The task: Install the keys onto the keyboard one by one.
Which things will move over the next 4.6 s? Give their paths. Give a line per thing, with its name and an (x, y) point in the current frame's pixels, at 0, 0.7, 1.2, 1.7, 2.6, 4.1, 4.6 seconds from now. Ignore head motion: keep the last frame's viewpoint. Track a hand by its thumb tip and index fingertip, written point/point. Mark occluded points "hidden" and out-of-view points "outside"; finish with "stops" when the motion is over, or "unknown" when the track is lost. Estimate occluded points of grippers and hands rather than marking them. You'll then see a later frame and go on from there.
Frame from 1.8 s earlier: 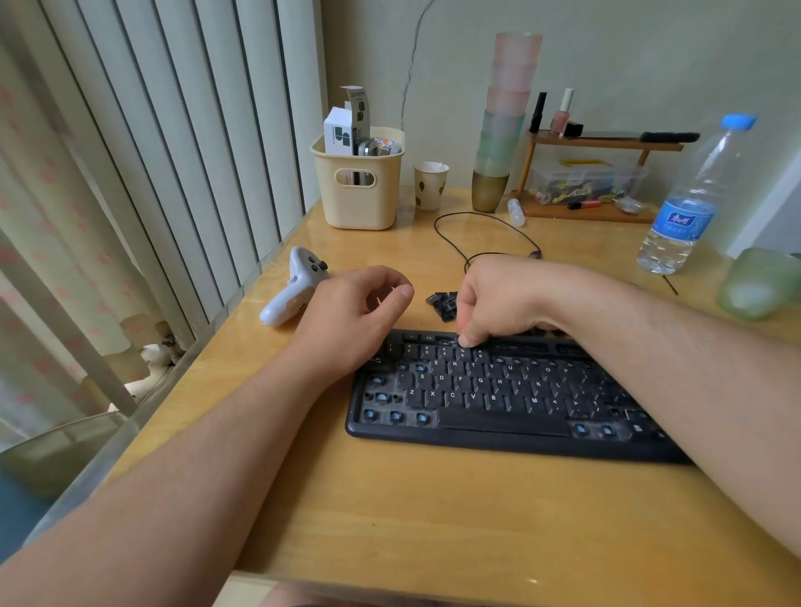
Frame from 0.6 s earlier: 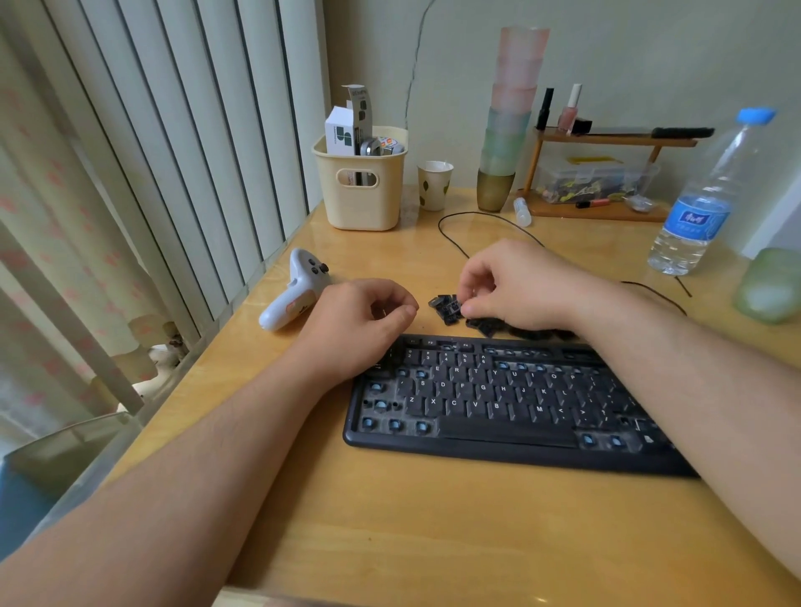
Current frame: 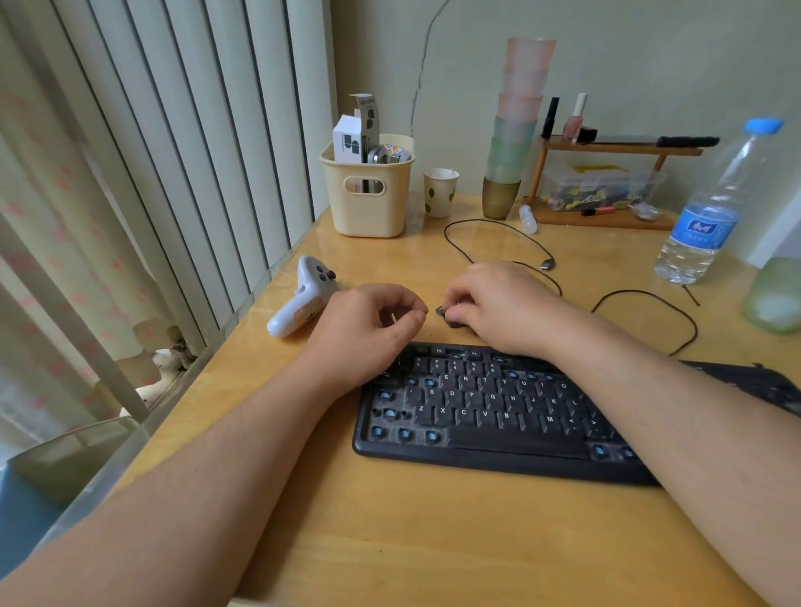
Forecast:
small black function keycap: (443, 312) (448, 293) (446, 295) (442, 303) (458, 354) (476, 353) (476, 353)
left hand: (421, 310)/(424, 313) (452, 307)/(443, 289) (445, 306)/(443, 290) (439, 311)/(439, 296) (407, 299)/(407, 286) (412, 306)/(413, 294) (422, 307)/(423, 316)
right hand: (446, 308)/(443, 313) (453, 299)/(437, 291) (453, 302)/(447, 290) (451, 311)/(442, 296) (454, 351)/(461, 354) (458, 341)/(459, 335) (487, 292)/(500, 292)

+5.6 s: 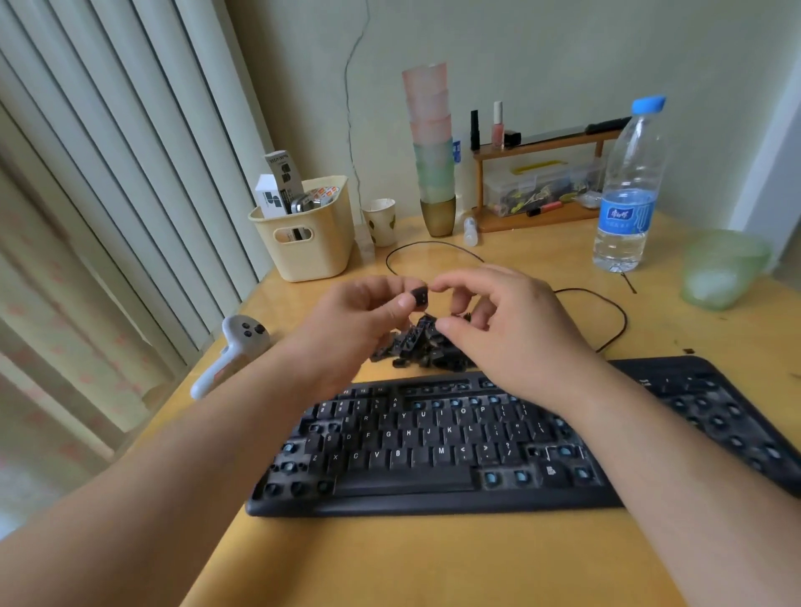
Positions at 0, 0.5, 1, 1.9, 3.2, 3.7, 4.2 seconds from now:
black square keycap: (419, 298) (417, 310) (414, 324) (406, 318) (428, 401) (431, 405) (436, 402)
left hand: (408, 302)/(424, 304) (411, 321)/(421, 327) (397, 322)/(423, 320) (394, 324)/(415, 301) (380, 354)/(396, 343) stops
right hand: (442, 321)/(428, 291) (417, 326)/(405, 294) (417, 337)/(394, 309) (418, 313)/(409, 299) (425, 403)/(427, 398) (430, 400)/(425, 397) (436, 396)/(442, 387)

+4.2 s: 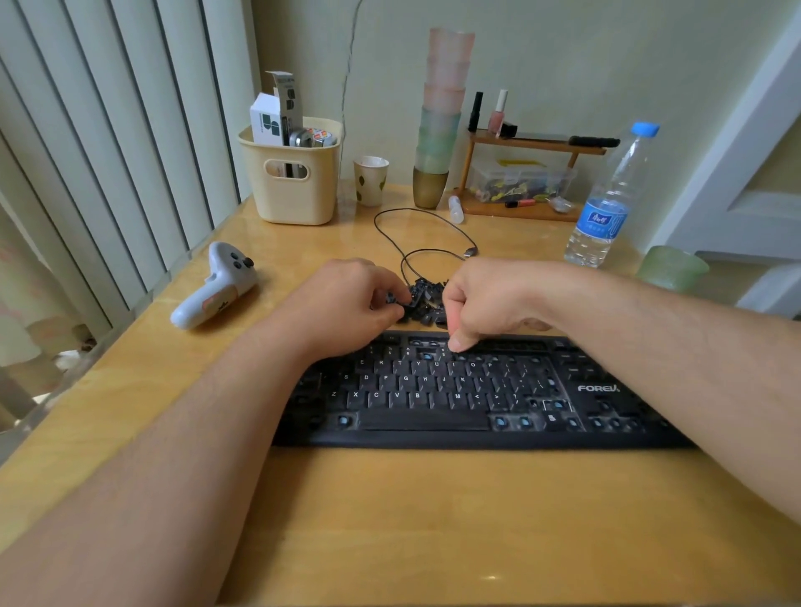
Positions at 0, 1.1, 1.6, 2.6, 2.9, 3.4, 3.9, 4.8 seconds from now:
black square keycap: hidden (430, 318) (437, 299) (444, 301) (466, 337) (464, 355) stops
left hand: (400, 302)/(411, 294) (392, 301)/(403, 296) (431, 286)/(425, 304) (437, 306)/(437, 315) (418, 305)/(414, 306) (412, 294)/(410, 294) (409, 292)/(407, 292) (413, 301)/(411, 299)
right hand: (450, 347)/(457, 339) (436, 315)/(429, 309) (441, 306)/(426, 292) (445, 308)/(441, 302) (463, 344)/(467, 335) (462, 359)/(463, 352) (469, 350)/(466, 353) (457, 353)/(478, 340)

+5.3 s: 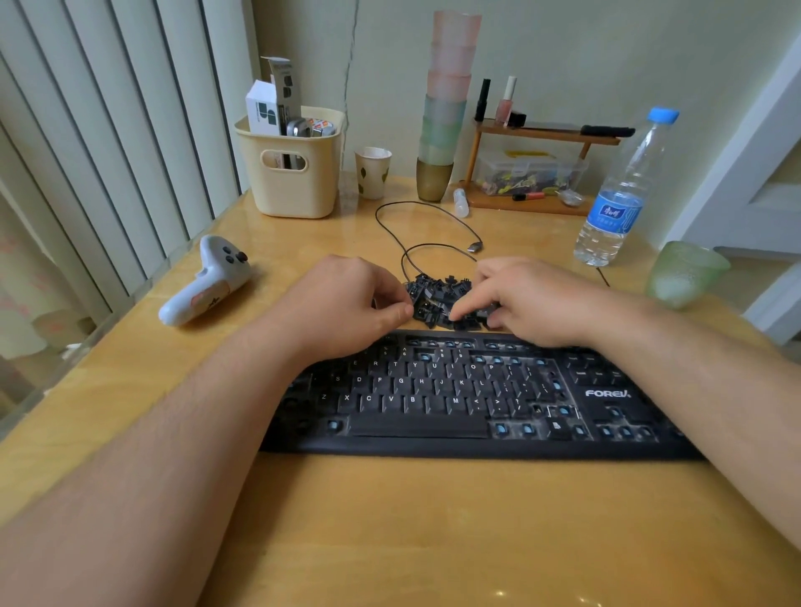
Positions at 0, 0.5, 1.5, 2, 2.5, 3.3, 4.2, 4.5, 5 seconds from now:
black square keycap: hidden (456, 323) (435, 299) (459, 282) (452, 288) (426, 355) stops
left hand: (412, 303)/(410, 302) (416, 306)/(415, 306) (431, 308)/(440, 274) (460, 297)/(466, 266) (442, 298)/(447, 283) (399, 307)/(405, 294) (418, 346)/(410, 339) (415, 337)/(407, 334) (429, 341)/(408, 340)
right hand: (485, 322)/(446, 318) (458, 322)/(447, 321) (437, 300)/(417, 294) (470, 282)/(461, 274) (452, 300)/(455, 283) (419, 357)/(430, 355) (424, 353)/(425, 349) (420, 353)/(427, 343) (450, 292)/(458, 287)

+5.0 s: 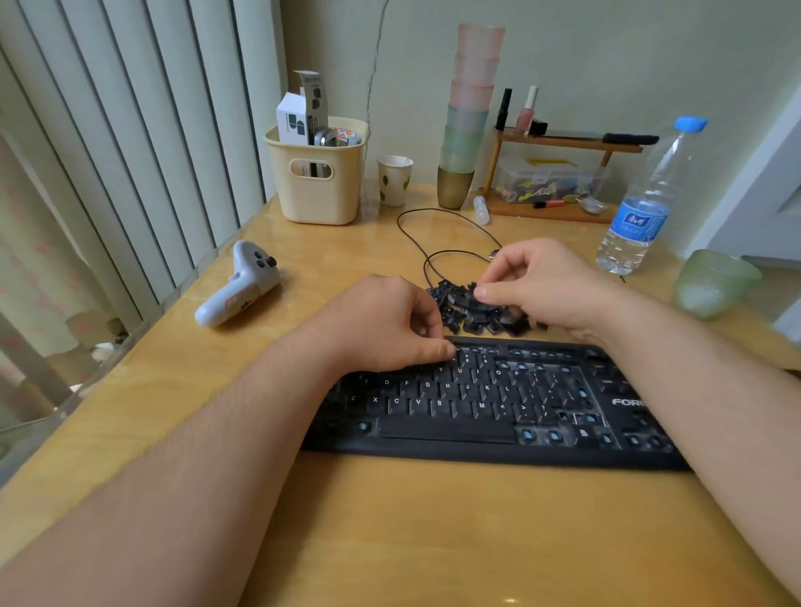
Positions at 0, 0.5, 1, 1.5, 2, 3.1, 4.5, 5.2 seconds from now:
wide black keycap: hidden hidden hidden hidden (508, 282) (496, 288) (720, 444) (712, 448)
left hand: (455, 347)/(434, 345) (482, 336)/(452, 340) (520, 308)/(501, 312) (491, 322)/(480, 326) (506, 275)/(493, 298) (477, 279)/(476, 298) (712, 443)/(695, 425) (719, 456)/(707, 438)
right hand: (475, 298)/(483, 293) (504, 325)/(505, 304) (535, 312)/(495, 312) (505, 316)/(492, 309) (493, 289)/(503, 286) (497, 300)/(492, 272) (721, 449)/(712, 436) (706, 443)/(723, 443)

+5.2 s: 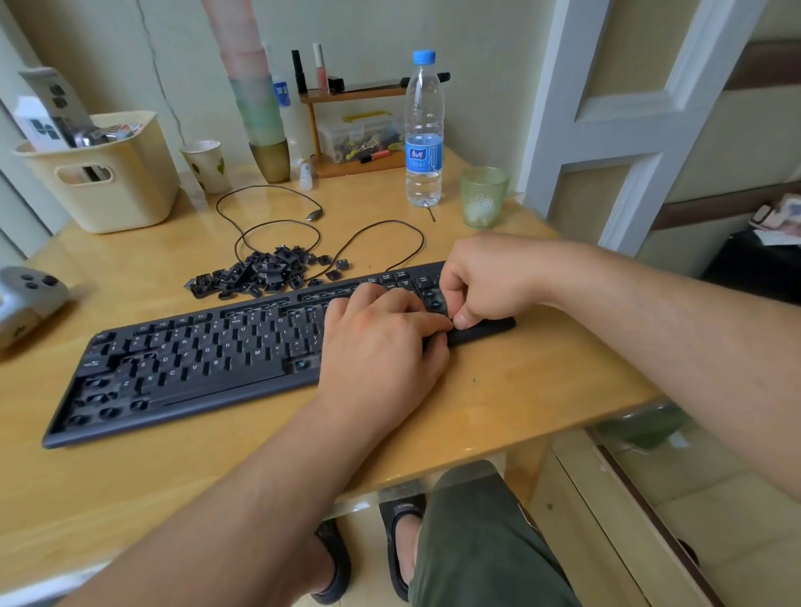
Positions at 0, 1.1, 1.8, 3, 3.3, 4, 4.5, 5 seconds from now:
black square keycap: hidden (336, 262) (301, 246) (359, 248) (440, 286) (433, 298) stops
left hand: (442, 330)/(445, 320) (267, 249)/(273, 252) (272, 249)/(273, 240) (337, 289)/(350, 270) (383, 326)/(391, 301) (408, 348)/(407, 320) stops
right hand: (455, 324)/(459, 320) (350, 255)/(338, 254) (308, 246)/(289, 238) (359, 254)/(354, 250) (441, 300)/(434, 294) (435, 295)/(427, 293) (435, 303)/(433, 300) (429, 297)/(434, 292)

